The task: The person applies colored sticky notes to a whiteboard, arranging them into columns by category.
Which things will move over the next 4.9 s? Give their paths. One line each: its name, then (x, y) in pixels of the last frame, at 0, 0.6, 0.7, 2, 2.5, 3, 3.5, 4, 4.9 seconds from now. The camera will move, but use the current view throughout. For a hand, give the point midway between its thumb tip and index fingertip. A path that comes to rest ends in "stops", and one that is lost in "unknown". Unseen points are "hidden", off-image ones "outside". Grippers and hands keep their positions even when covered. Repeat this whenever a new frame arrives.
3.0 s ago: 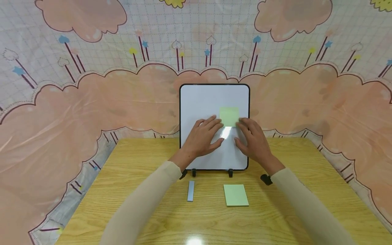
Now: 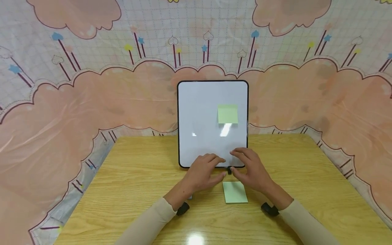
left hand: (221, 168) (223, 176) (223, 178) (221, 191) (224, 194) (226, 194) (226, 192) (227, 189) (235, 206)
right hand: (227, 161) (228, 170) (228, 172) (228, 195) (228, 194) (229, 194) (229, 194) (229, 191) (229, 189)

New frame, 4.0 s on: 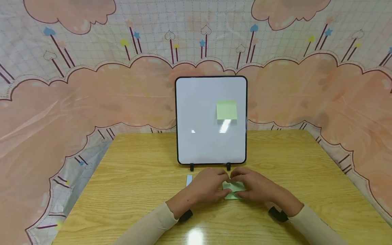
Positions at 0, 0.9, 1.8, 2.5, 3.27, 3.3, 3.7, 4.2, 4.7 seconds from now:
green square sticky note: (234, 186) (234, 184) (234, 184) (234, 180) (232, 176) stops
left hand: (226, 186) (234, 203) (228, 205) stops
right hand: (228, 188) (228, 187) (228, 187) (228, 183) (229, 179) (229, 179) (229, 178) (229, 177) (228, 175)

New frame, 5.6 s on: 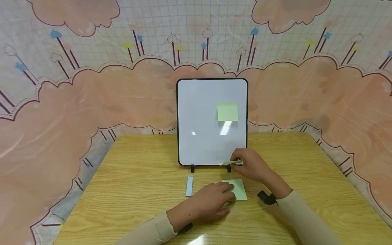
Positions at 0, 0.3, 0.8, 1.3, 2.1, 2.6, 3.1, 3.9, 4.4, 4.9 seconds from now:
green square sticky note: (232, 163) (229, 157) (229, 152) (229, 149) (228, 144) stops
right hand: (228, 165) (228, 160) (228, 154) (227, 150) (227, 145) (227, 142) (227, 142) (228, 141) (227, 142) (224, 144)

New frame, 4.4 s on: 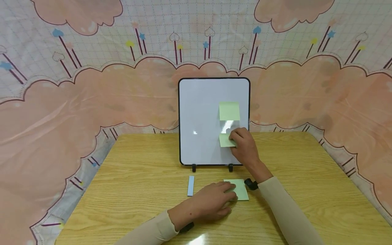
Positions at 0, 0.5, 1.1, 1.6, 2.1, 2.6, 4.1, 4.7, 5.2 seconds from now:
left hand: (229, 203) (230, 204) (229, 203) (229, 203) (230, 198) (227, 179) (228, 145) (227, 146) (223, 146)
right hand: (228, 141) (226, 143) (225, 147) (226, 148) (227, 149) (228, 151) stops

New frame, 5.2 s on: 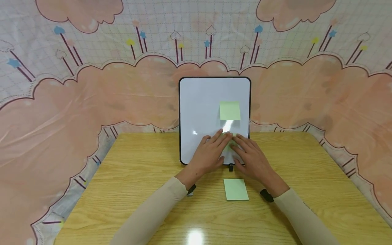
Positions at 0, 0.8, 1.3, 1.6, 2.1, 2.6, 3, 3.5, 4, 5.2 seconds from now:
left hand: (223, 146) (216, 147) (216, 150) (216, 152) (212, 159) (208, 165) (203, 169) (196, 172) (190, 175) (184, 181)
right hand: (229, 152) (228, 151) (228, 153) (228, 155) (229, 160) (227, 163) (226, 165) (222, 168) (214, 171) (201, 177)

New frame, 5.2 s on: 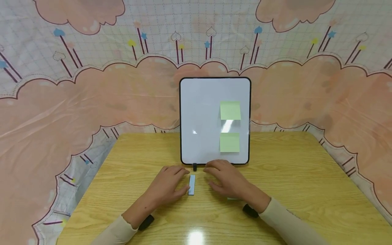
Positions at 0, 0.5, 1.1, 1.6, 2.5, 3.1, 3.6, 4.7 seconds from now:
left hand: (185, 180) (186, 182) (187, 184) (187, 186) (187, 185) (187, 183) (185, 181) (186, 189)
right hand: (202, 176) (197, 178) (193, 182) (191, 186) (190, 187) (188, 187) (186, 185) (187, 177)

